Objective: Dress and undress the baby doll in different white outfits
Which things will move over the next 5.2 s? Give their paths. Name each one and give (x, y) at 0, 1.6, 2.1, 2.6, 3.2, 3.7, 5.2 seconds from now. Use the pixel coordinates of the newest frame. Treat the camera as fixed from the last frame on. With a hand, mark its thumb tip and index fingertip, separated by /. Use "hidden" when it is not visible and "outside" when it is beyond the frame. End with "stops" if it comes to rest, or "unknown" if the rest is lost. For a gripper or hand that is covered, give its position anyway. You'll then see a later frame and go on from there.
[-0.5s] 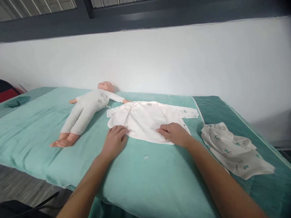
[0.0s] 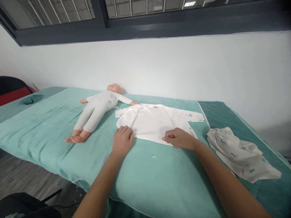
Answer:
baby doll with white cloth body: (100, 104) (111, 94) (154, 114) (154, 113) (154, 117) (160, 120) (162, 118)
white printed baby shirt: (153, 123) (176, 127) (176, 127) (176, 127) (140, 125) (143, 126) (144, 124)
left hand: (130, 134)/(132, 135) (103, 96)/(112, 99) (151, 117)/(153, 115) (140, 113)/(143, 115) (135, 114)/(136, 110) (125, 108)/(126, 110) (138, 107)/(138, 111)
right hand: (163, 138)/(172, 144) (126, 70)/(134, 76) (160, 94)/(166, 93) (156, 93)/(160, 90) (132, 105)/(134, 102) (133, 112)/(139, 109) (171, 104)/(173, 103)

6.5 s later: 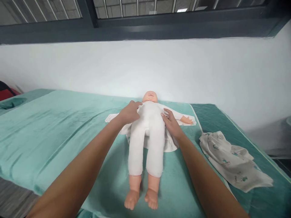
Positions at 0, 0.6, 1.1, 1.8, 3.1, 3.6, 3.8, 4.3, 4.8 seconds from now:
white printed baby shirt: (167, 136) (129, 121) (128, 115) (136, 115) (135, 124) (136, 123) (137, 123) (139, 121) (140, 121)
left hand: (136, 117)/(142, 106) (135, 99)/(135, 103) (149, 109)/(154, 107) (129, 128)/(132, 127) (113, 118)/(112, 110) (112, 118)/(114, 109) (118, 124)/(123, 115) (135, 141)/(134, 136) (137, 142)/(140, 140)
right hand: (162, 114)/(163, 109) (161, 113)/(163, 109) (162, 113)/(163, 110) (166, 112)/(164, 111) (137, 108)/(139, 113) (144, 104)/(144, 111) (145, 105)/(143, 106) (146, 105)/(144, 105) (150, 106)/(147, 106)

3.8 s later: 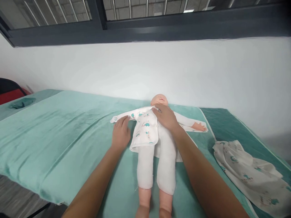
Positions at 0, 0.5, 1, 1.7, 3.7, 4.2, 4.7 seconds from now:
baby doll with white cloth body: (160, 130) (160, 130) (160, 130) (160, 130) (149, 113) (150, 115) (152, 131)
white printed baby shirt: (145, 127) (148, 126) (149, 126) (143, 133) (178, 128) (175, 127) (161, 120)
left hand: (126, 128)/(131, 118) (144, 147)/(143, 141) (147, 149)/(151, 148) (161, 109)/(162, 106) (168, 114)/(170, 115) (173, 114)/(175, 109) unknown
right hand: (154, 109)/(152, 109) (155, 109)/(153, 108) (161, 110)/(156, 109) (171, 120)/(170, 115) (217, 107)/(217, 115) (192, 101)/(190, 107) (159, 124)/(154, 118)

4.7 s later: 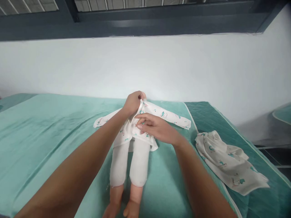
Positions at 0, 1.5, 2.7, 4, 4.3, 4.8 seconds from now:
white printed baby shirt: (141, 121) (123, 134) (116, 145) (131, 140) (132, 133) (131, 136)
white printed baby pants: (228, 162) (228, 162) (228, 162) (204, 184) (185, 181) (185, 177)
right hand: (139, 126)/(135, 119) (153, 145)/(153, 145) (163, 147)/(165, 147) (216, 204)/(205, 174) (188, 176)/(186, 171) (187, 167)/(188, 165)

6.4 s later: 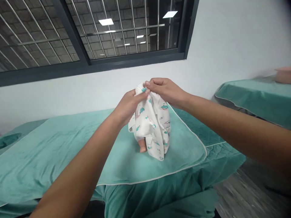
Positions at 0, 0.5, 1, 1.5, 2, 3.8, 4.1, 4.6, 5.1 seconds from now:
white printed baby pants: (152, 120) (154, 125) (141, 136) (137, 133) (137, 128) (147, 150) (147, 147) (145, 139) (143, 131)
left hand: (149, 90)/(148, 94) (151, 103)/(153, 104) (146, 119)/(149, 115) (139, 117)/(146, 115) (136, 110)/(140, 108) (155, 139)/(154, 141) (153, 139)/(153, 140) (147, 129)/(147, 131) (144, 121)/(142, 122)
right hand: (145, 86)/(151, 94) (151, 104)/(154, 108) (144, 104)/(142, 111) (139, 113)/(138, 113) (135, 118)/(131, 117) unknown

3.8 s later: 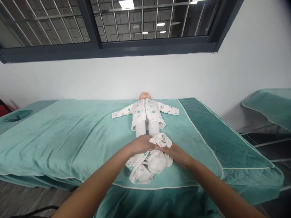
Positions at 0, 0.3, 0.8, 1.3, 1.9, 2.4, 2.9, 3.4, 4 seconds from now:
white printed baby pants: (149, 159) (150, 156) (148, 144) (147, 134) (146, 129) (148, 128) (147, 130) (148, 130) (151, 131)
left hand: (161, 148)/(159, 149) (159, 149)/(158, 148) (153, 133)/(152, 134) (150, 122)/(148, 122) (145, 114)/(142, 117) (149, 119)/(149, 120) (149, 119)/(149, 120) (144, 115)/(147, 116) (149, 119)/(149, 119)

